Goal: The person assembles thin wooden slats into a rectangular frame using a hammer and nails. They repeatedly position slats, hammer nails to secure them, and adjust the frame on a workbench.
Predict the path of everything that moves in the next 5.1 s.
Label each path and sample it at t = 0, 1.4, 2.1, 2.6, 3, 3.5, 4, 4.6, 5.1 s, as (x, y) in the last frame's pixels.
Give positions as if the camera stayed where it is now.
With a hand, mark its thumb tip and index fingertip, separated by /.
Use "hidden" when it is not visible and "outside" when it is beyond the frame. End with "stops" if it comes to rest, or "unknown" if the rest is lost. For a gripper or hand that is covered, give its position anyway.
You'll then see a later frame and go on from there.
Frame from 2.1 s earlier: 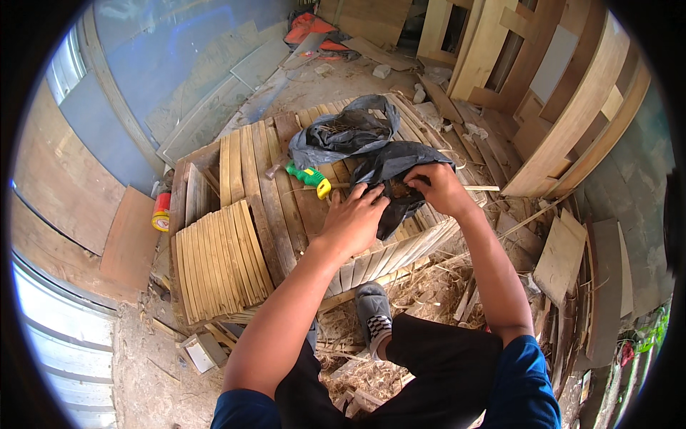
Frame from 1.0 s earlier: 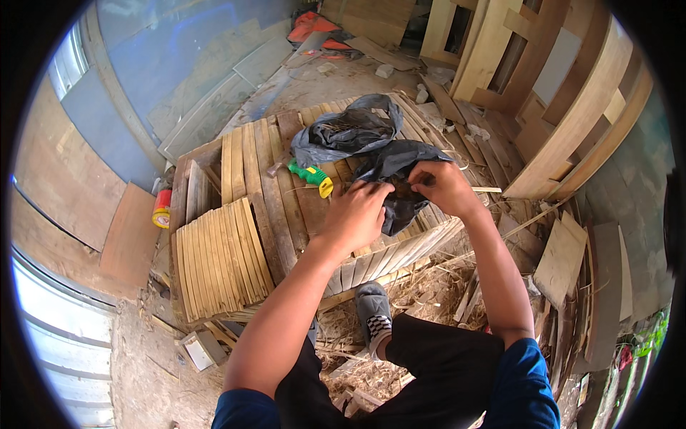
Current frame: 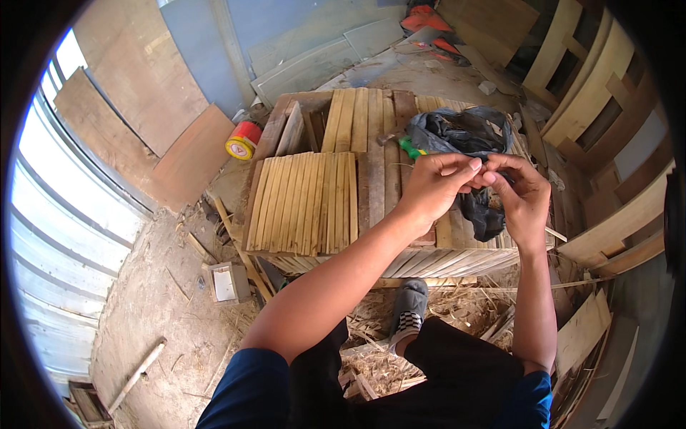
small metal nail: (481, 169) (365, 143) (361, 151) stops
left hand: (480, 165)/(483, 171) (363, 212)/(358, 169) (368, 220)/(357, 174) (367, 220)/(360, 176) (369, 222)/(360, 177) (360, 193)/(356, 178) (349, 153)/(355, 146) (357, 155)/(352, 151) (357, 153)/(353, 149)
right hand: (487, 176)/(485, 166) (367, 137)/(367, 134) (363, 148)/(365, 142) (364, 153)/(365, 148) (365, 155)/(366, 150) (368, 158)/(364, 152) stops

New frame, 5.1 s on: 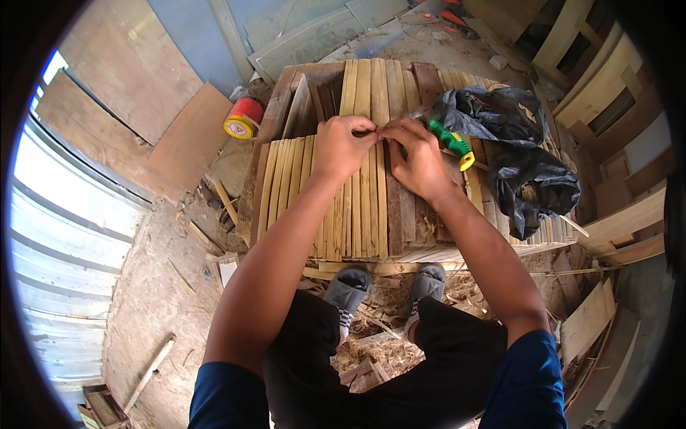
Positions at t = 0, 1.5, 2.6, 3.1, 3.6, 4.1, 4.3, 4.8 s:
claw hammer with green and yellow handle: (443, 134) (423, 121) (414, 128) (423, 116) (418, 119) (413, 128) (413, 130) (446, 119)
right hand: (394, 141)/(383, 134) (435, 147)/(421, 103) (426, 147)/(415, 107) (429, 146)/(420, 105) (429, 145)/(416, 104) (429, 151)/(413, 112) (428, 150)/(414, 108) (441, 142)/(451, 110)

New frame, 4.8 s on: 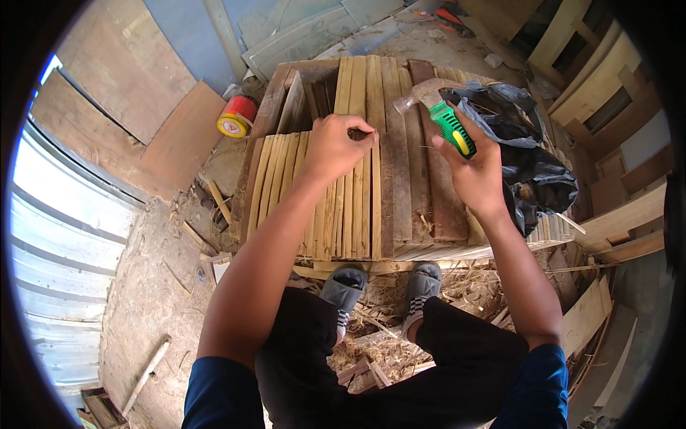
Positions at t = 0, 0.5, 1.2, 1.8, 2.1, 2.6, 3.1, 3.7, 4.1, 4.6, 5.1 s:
claw hammer with green and yellow handle: (443, 116) (464, 119) (496, 134) (500, 143) (500, 141) (487, 130) (438, 126) (436, 132) stops
wooden frame with row of thin slats: (316, 195) (316, 195) (320, 194) (320, 201) (322, 205) (317, 205) (317, 205) (317, 205) (326, 204) (391, 203) (388, 193)
thin wooden slat: (376, 195) (374, 193) (374, 193) (375, 199) (377, 200) (381, 197) (381, 160) (269, 191) (282, 206) (330, 222) (390, 199)
left hand: (374, 137)/(367, 134) (388, 155)/(369, 123) (381, 173)/(354, 130) (391, 165)/(373, 139) (385, 165)/(381, 144) (390, 151)/(390, 134) (361, 89)/(354, 63) (254, 139)/(238, 120) (273, 145)/(263, 121) (336, 148)/(326, 120) (385, 134)/(384, 116)
right hand: (437, 140)/(448, 107) (458, 146)/(469, 114) (494, 160)/(504, 127) (498, 173)/(507, 141) (497, 169)/(507, 138) (481, 156)/(491, 128) (436, 152)/(444, 136) (416, 174)/(430, 177) (384, 224)/(405, 207) (451, 213)/(456, 198) (446, 203)/(453, 189)

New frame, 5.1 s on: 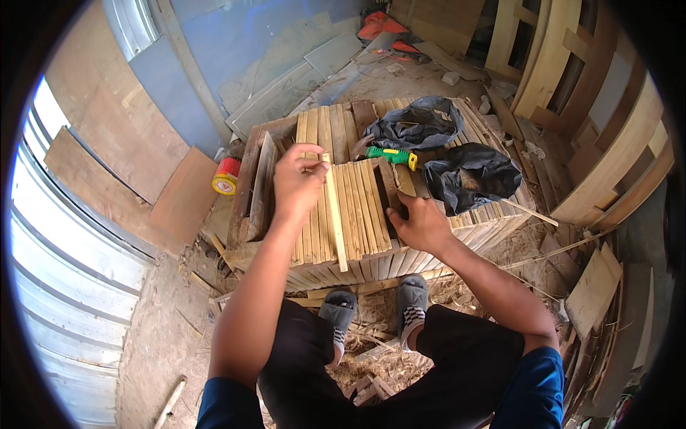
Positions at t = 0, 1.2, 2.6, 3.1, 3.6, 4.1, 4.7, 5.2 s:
claw hammer with green and yellow handle: (383, 153) (383, 153) (383, 153) (380, 152) (422, 111) (489, 84) (530, 115) (417, 162)
thin wooden slat: (334, 212) (391, 203) (386, 206) stops
grey plastic bag: (416, 124) (416, 124) (416, 124) (416, 124) (420, 121) (442, 113) (431, 105) (431, 105)
left hand: (327, 167)/(324, 153) (347, 166)/(355, 156) (387, 191)/(373, 165) (384, 185)/(370, 162) (381, 190)/(378, 179) (390, 201)/(381, 184) stops
right hand: (391, 210)/(399, 198) (383, 182)/(389, 175) (400, 150)/(400, 143) (395, 155)/(397, 141) (431, 122)/(438, 123) (483, 98)/(491, 83) (505, 116)/(505, 81) (412, 167)/(415, 147)

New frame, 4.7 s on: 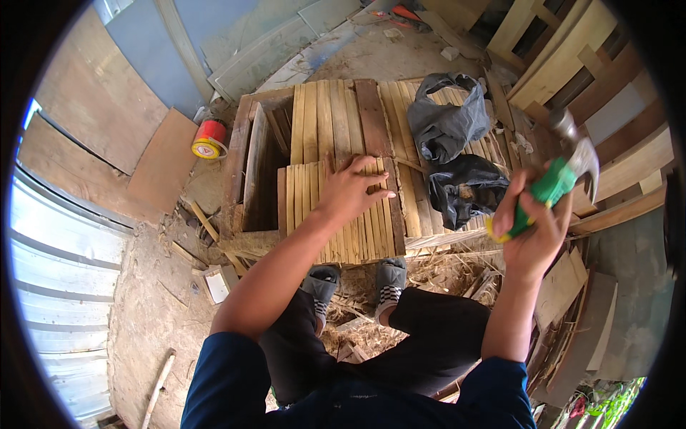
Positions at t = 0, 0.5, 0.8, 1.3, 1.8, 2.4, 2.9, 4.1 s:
claw hammer with green and yellow handle: (550, 184) (420, 164) (403, 158) (404, 156) (402, 157) (413, 151) (418, 154) (407, 154)
right hand: (530, 186)/(540, 145) (417, 174)/(422, 153) (404, 166)/(406, 143) (404, 165)/(404, 141) (406, 165)/(406, 144) (413, 163)/(416, 144) (414, 167)/(417, 148) (410, 161)/(411, 139)

